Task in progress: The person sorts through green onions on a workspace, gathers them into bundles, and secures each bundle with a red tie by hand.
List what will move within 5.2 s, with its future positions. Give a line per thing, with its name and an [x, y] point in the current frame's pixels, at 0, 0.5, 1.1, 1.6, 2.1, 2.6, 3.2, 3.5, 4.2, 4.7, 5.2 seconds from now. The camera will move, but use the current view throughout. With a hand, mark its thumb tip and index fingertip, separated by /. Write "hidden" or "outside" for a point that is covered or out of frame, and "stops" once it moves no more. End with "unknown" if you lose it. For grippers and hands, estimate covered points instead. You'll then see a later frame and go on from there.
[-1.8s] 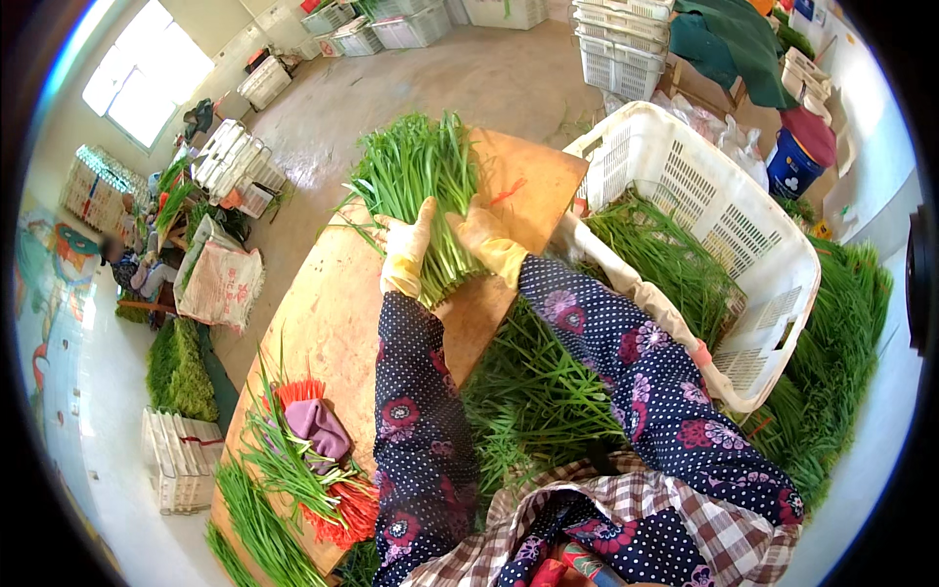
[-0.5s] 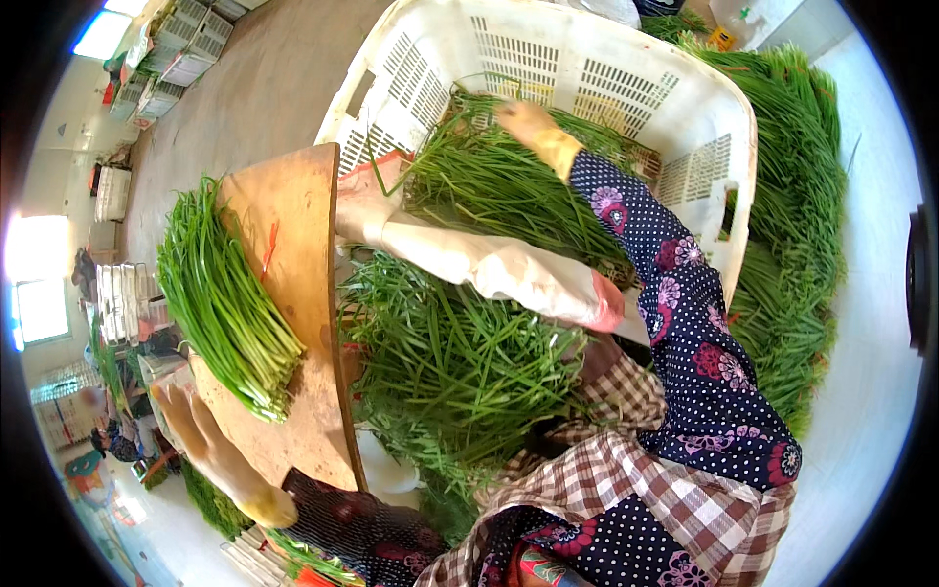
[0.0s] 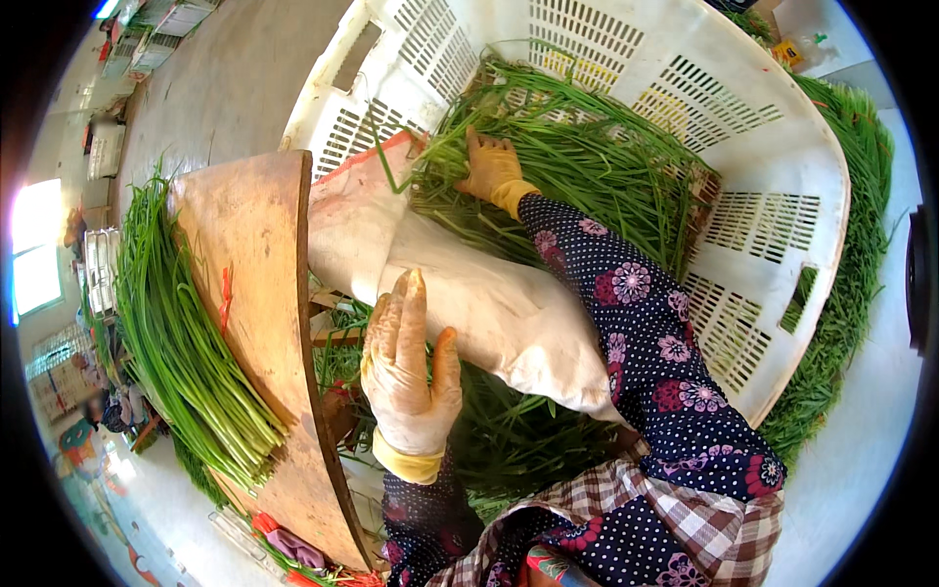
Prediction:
bunch of green onions: hidden [510, 194] [500, 178] [528, 169] [516, 173] [516, 177] [562, 164] [550, 169] [798, 208] [749, 537] hidden
left hand: [436, 329]/[414, 280] [439, 313]/[425, 270] [445, 312]/[429, 268] [452, 208]/[405, 150] [493, 151]/[476, 124] [487, 155]/[480, 152] [460, 175]/[438, 151] [498, 232]/[507, 169] [498, 233]/[501, 174] [449, 392]/[381, 334] outside/[354, 582]
right hand: [452, 185]/[471, 128] [444, 175]/[463, 145] [455, 137]/[462, 122] [487, 122]/[480, 100] [479, 133]/[474, 86] [474, 141]/[464, 103] [538, 105]/[525, 75] [522, 115]/[515, 72] unknown

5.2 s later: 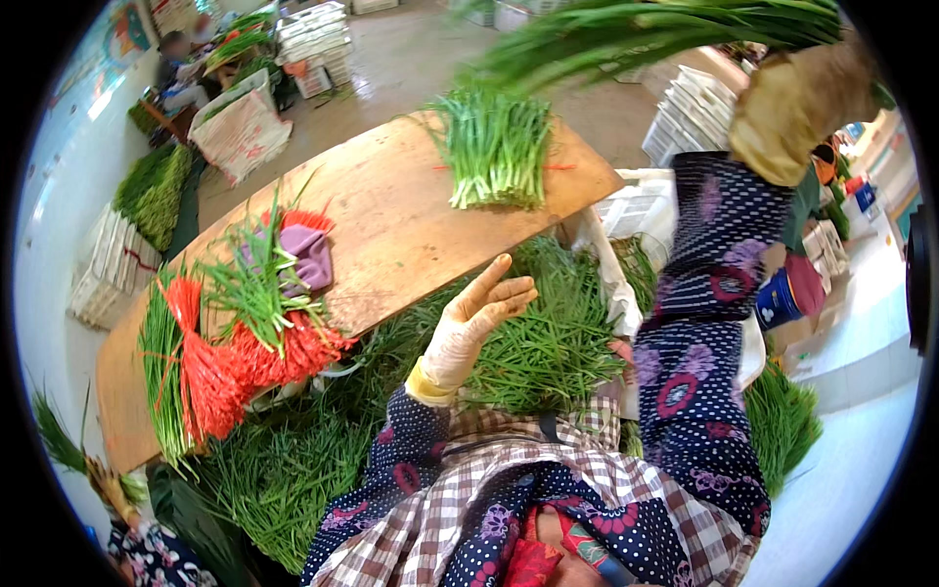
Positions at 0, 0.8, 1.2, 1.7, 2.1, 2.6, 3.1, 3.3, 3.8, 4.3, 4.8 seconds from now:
bunch of green onions: [675, 26] [418, 271] [427, 314] [408, 268] [361, 147] [384, 149] [345, 151] [340, 168] [334, 156] [287, 236] [223, 355]
left hand: [501, 308]/[504, 262] [395, 292]/[434, 276] [404, 318]/[424, 309] [411, 253]/[405, 234] [362, 117]/[349, 91] [408, 42]/[390, 17] [320, 28]/[324, 34] [322, 21]/[328, 19] [326, 17]/[324, 5] [150, 95]/[174, 60] [37, 235]/[49, 166]

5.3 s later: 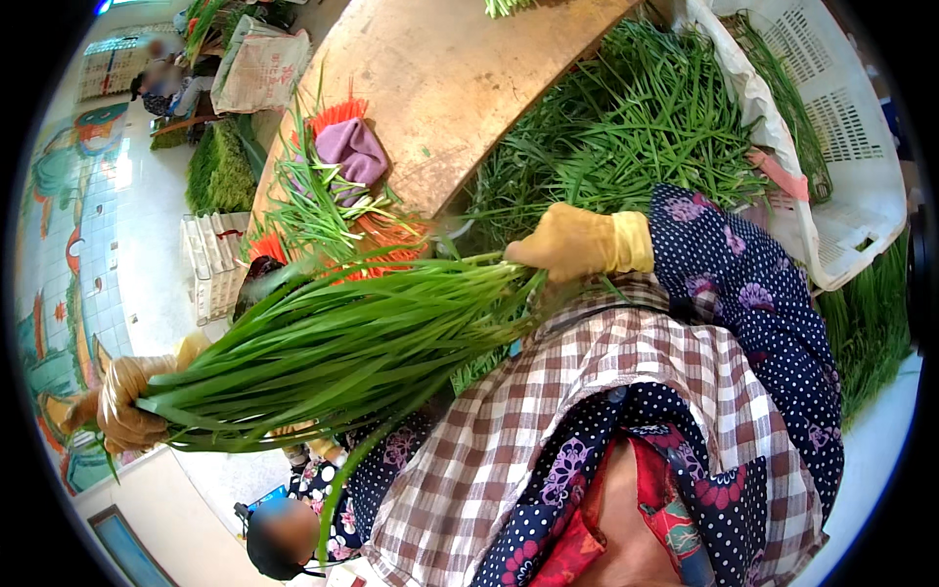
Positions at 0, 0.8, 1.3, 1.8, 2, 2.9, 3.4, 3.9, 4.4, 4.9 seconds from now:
bunch of green onions: [323, 349] [332, 331] [345, 290] [346, 248] [382, 186] [437, 130] [446, 113] [450, 117] [468, 99] [397, 150]
left hand: [104, 443]/[71, 421] [114, 411]/[93, 386] [121, 364]/[112, 334] [203, 188]/[207, 182] [246, 160]/[247, 163] [296, 117]/[294, 125] [302, 101]/[303, 107] [310, 89]/[308, 95] [342, 40]/[340, 52] [297, 184]/[305, 155]
right hand: [530, 267]/[517, 255] [531, 266]/[530, 268] [555, 305]/[533, 302] [523, 255]/[520, 259] [547, 222]/[508, 242] [594, 235]/[585, 235] [688, 228]/[668, 199] [589, 236]/[589, 235] [720, 197]/[734, 176] [604, 140]/[578, 118]

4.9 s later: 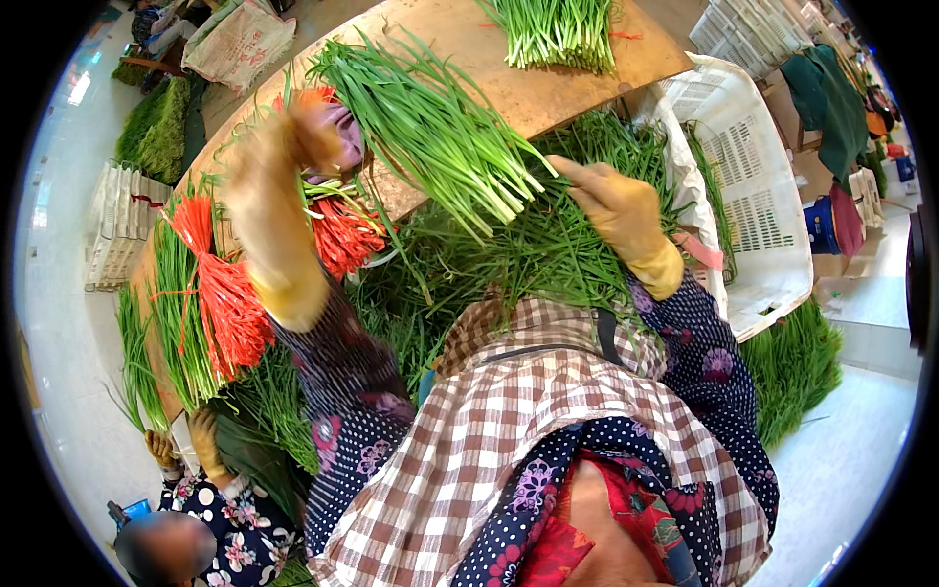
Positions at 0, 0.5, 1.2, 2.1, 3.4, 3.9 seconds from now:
left hand: [312, 118]/[327, 97] [468, 192]/[480, 187] [447, 187]/[459, 182] [463, 187]/[468, 185] [451, 205]/[451, 199] [445, 201]/[449, 201]
right hand: [576, 190]/[562, 166] [548, 210]/[549, 204] [469, 182]/[484, 177] [535, 215]/[537, 206] [501, 230]/[504, 226] [519, 258]/[516, 257]

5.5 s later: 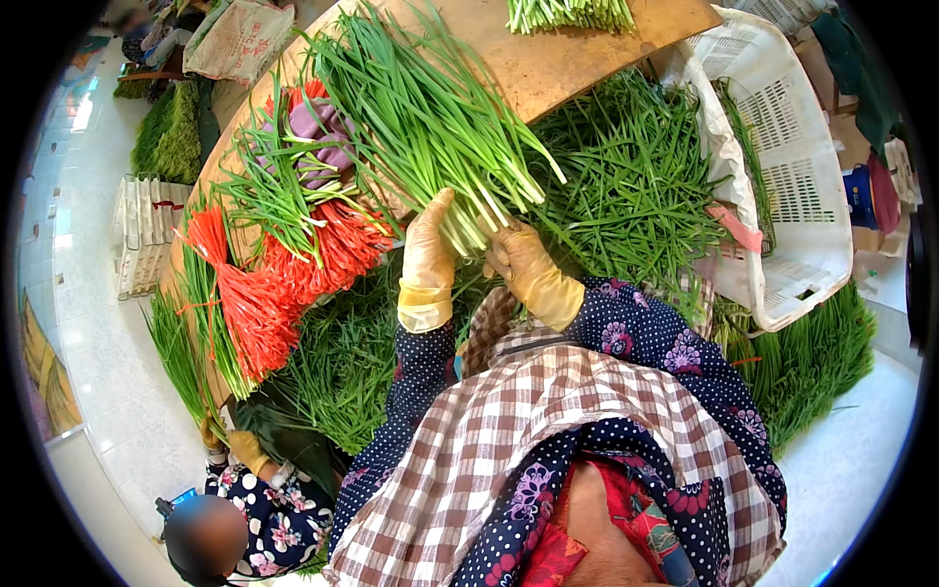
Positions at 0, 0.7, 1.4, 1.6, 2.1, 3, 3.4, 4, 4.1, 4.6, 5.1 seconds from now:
bunch of green onions: [425, 125] [428, 116] [428, 117] [428, 115] [425, 119] [431, 112] [432, 109] [429, 105] stops
left hand: [443, 193]/[450, 184] [449, 200]/[463, 198] [456, 189]/[470, 187] [464, 187]/[478, 181] [471, 184]/[478, 180] [460, 174]/[479, 168] [478, 172]/[497, 161] [482, 165]/[501, 154] [479, 168]/[499, 153] [469, 161]/[498, 151] [474, 162]/[509, 151]
right hand: [485, 221]/[484, 228] [611, 249]/[613, 259] [635, 216]/[619, 219] [593, 225]/[603, 211] [508, 205]/[514, 203] [522, 170]/[538, 156] [527, 155]/[544, 150] [557, 156]/[553, 169] [604, 154]/[596, 169] [548, 162]/[543, 169] [527, 210]/[529, 206]

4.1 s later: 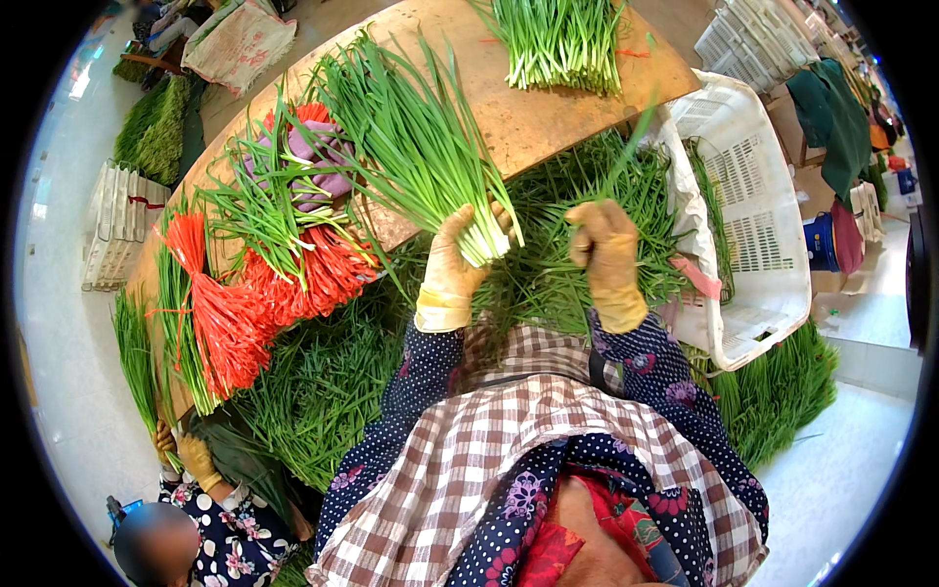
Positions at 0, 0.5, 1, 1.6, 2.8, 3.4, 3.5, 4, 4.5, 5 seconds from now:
bunch of green onions: [425, 147] [423, 143] [423, 142] [426, 139] [501, 121] [505, 106] [481, 101] [499, 142] outside [559, 19]
left hand: [464, 210]/[483, 199] [457, 203]/[484, 196] [461, 204]/[492, 197] [505, 233]/[506, 221] [491, 320]/[495, 340] [486, 200]/[455, 162] [471, 188]/[441, 143] [534, 241]/[537, 201] outside outside
right hand: [583, 207]/[574, 220] [530, 210]/[523, 217] [506, 254]/[508, 250] [463, 224]/[458, 171] [562, 187]/[548, 175] [576, 169]/[551, 154] [558, 171]/[535, 154] [557, 245]/[534, 193] [586, 78]/outside [545, 43]/[583, 10]

